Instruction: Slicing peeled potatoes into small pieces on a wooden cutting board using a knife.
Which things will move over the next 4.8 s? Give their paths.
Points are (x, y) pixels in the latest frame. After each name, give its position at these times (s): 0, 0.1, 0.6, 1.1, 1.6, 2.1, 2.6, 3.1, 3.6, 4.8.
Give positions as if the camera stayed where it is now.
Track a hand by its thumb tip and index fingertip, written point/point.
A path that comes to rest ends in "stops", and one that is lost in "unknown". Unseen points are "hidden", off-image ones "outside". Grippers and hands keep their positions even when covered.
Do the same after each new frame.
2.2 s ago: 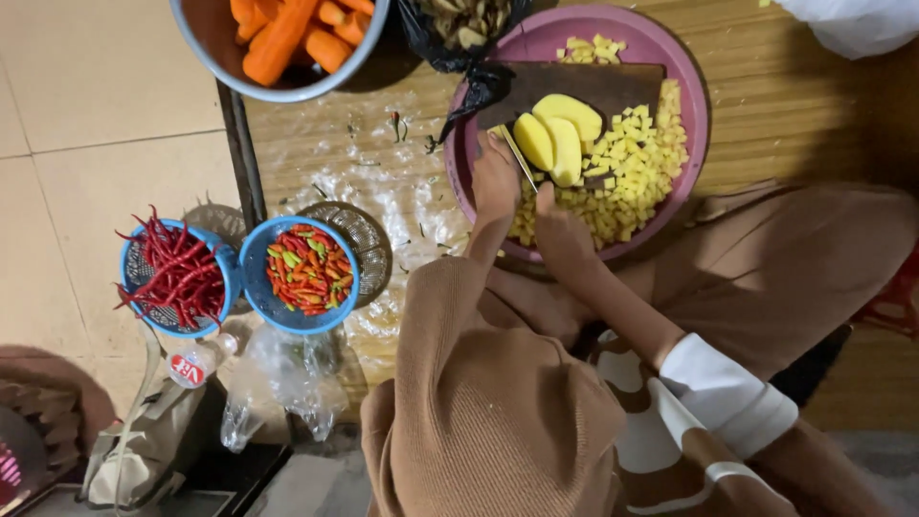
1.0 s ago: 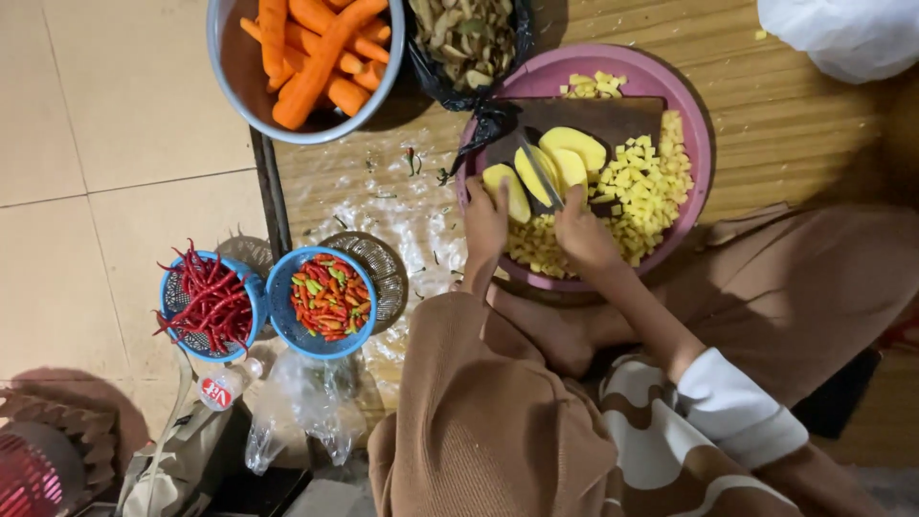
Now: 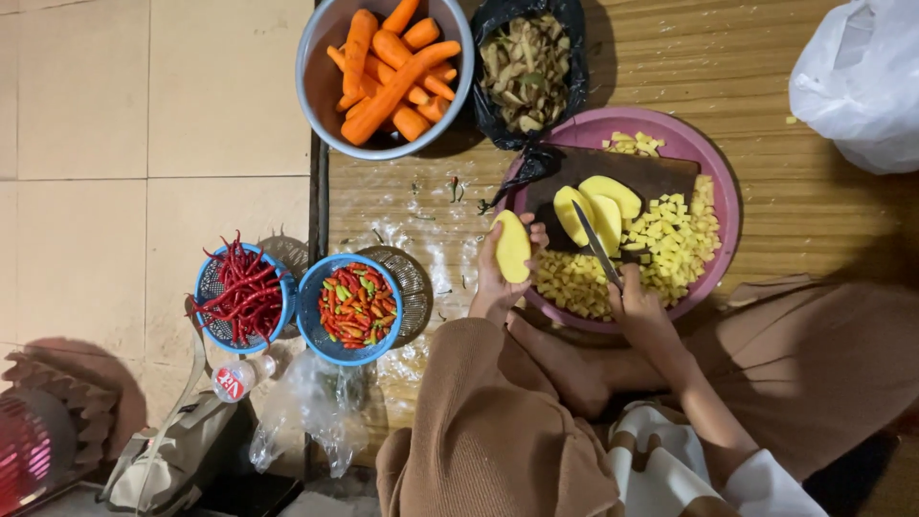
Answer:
kitchen knife: (597, 247) (599, 247) (594, 252) (593, 252) (591, 250) (574, 245) (588, 214) (579, 226) (567, 214) (572, 227)
thick peeled potato slice: (513, 246) (506, 248) (512, 257) (525, 253) (515, 265) (532, 229) (544, 222) (556, 220) (556, 209) (566, 222)
oval peeled potato slice: (573, 214) (573, 214) (573, 214) (573, 214) (573, 214) (573, 214) (584, 176) (598, 174) stops
long peeled potato slice: (606, 224) (606, 224) (606, 224) (606, 224) (606, 224) (606, 224) (614, 194) (629, 196) stops
broad peeled potato slice: (615, 194) (615, 194) (615, 194) (615, 194) (615, 194) (615, 194) (623, 167) (641, 169) stops
left hand: (497, 222)/(527, 214) (497, 224)/(523, 219) (489, 231)/(516, 234) (500, 233)/(518, 236) (499, 235)/(525, 243) (530, 235)/(510, 219) (548, 228)/(527, 196) (548, 225)/(536, 196) (538, 212)/(540, 178) (550, 233)/(559, 204)
right hand: (610, 293)/(615, 279) (611, 292)/(619, 274) (604, 295)/(613, 281) (606, 297)/(614, 282) (602, 295)/(609, 281) (586, 282)/(589, 274) (600, 243)/(602, 222) (591, 271)/(594, 247) (586, 253)/(591, 229) (587, 262)/(587, 242)

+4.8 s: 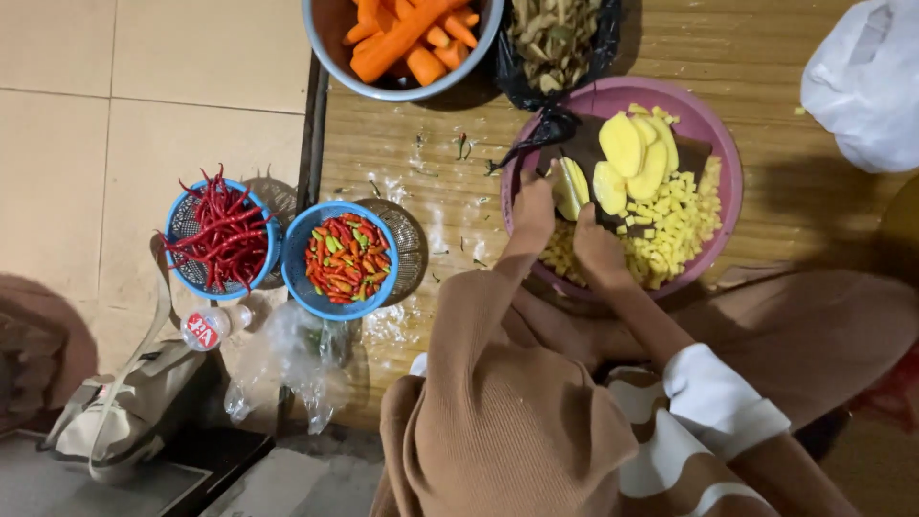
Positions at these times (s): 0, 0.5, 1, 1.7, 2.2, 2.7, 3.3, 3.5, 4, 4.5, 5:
kitchen knife: (576, 192) (572, 193) (576, 194) (568, 187) (558, 186) (625, 204) (586, 191) (582, 169) (580, 172) (575, 171) (567, 163)
thick peeled potato slice: (569, 188) (565, 184) (570, 186) (570, 176) (570, 171) (568, 169) (561, 194) (561, 190) (563, 190) (566, 187) (563, 179)
left hand: (551, 198)/(563, 169) (554, 173)/(536, 166) (557, 192)/(555, 168) (555, 186)/(549, 166) (552, 179)/(550, 164) (590, 183)/(548, 158) (552, 217)/(537, 187) (557, 210)/(541, 184) (555, 215)/(548, 184) stops
right hand: (588, 228)/(588, 210) (585, 233)/(587, 215) (583, 216)/(586, 214) (585, 203)/(581, 220) (573, 236)/(581, 197) (633, 251)/(637, 252) (598, 241)/(604, 209) (593, 226)/(597, 199) (598, 219)/(601, 198) (593, 218)/(594, 196) (585, 214)/(588, 196)

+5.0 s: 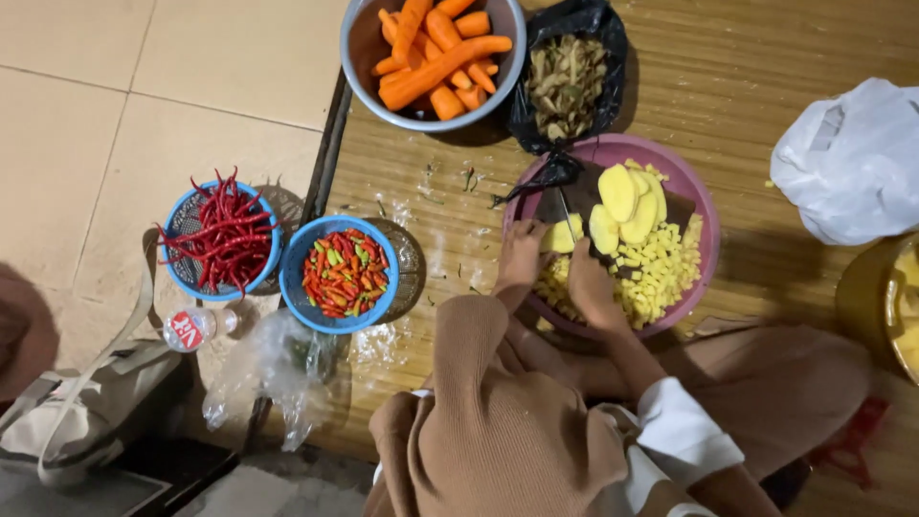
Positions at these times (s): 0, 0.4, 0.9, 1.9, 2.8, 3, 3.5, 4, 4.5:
kitchen knife: (569, 220) (560, 211) (568, 226) (556, 217) (547, 224) (553, 228) (635, 284) (643, 286) (623, 287)
left hand: (553, 261)/(548, 233) (554, 251)/(545, 225) (559, 253)/(544, 223) (548, 246)/(537, 228) (542, 246)/(533, 228) (543, 248)/(535, 230) (584, 251)/(576, 219) (607, 286)/(606, 276) (625, 309)/(636, 298)
right hand: (582, 267)/(585, 251) (573, 259)/(578, 237) (583, 264)/(588, 248) (570, 260)/(573, 238) (560, 264)/(566, 247) (569, 270)/(573, 255) (627, 326)/(637, 322) (632, 325)/(642, 328) (621, 331)/(630, 327)

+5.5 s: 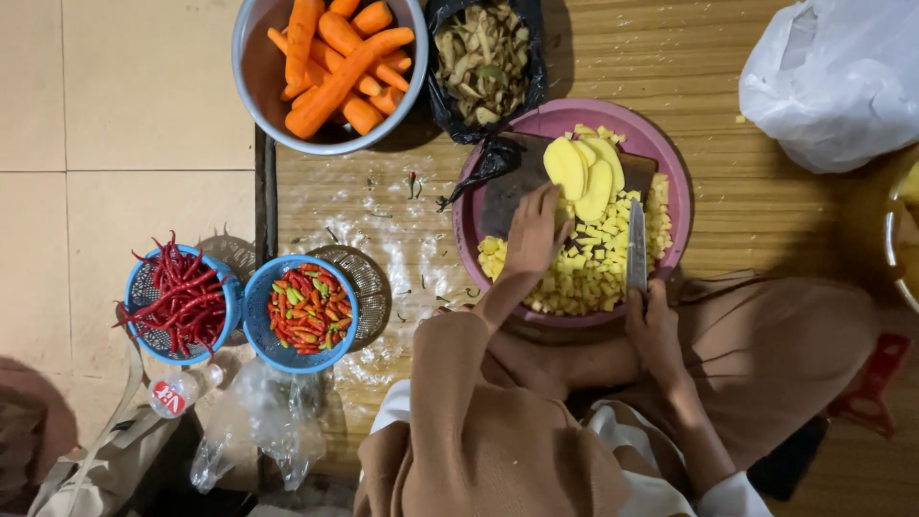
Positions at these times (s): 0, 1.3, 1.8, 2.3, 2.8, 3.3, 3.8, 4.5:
kitchen knife: (636, 256) (554, 220) (518, 192) (508, 185) (514, 190) (513, 198) (546, 249) (524, 214)
oval peeled potato slice: (564, 168) (506, 196) stops
left hand: (572, 218)/(557, 186) (513, 213)/(484, 186) (508, 220)/(480, 192) (506, 205)/(489, 191) stops
right hand: (631, 291)/(637, 296) (559, 252)/(567, 248) (535, 232)/(533, 217) (529, 229)/(529, 206) (538, 231)/(538, 206) (536, 235)/(535, 216) (565, 276)/(568, 263) (534, 247)/(536, 227)

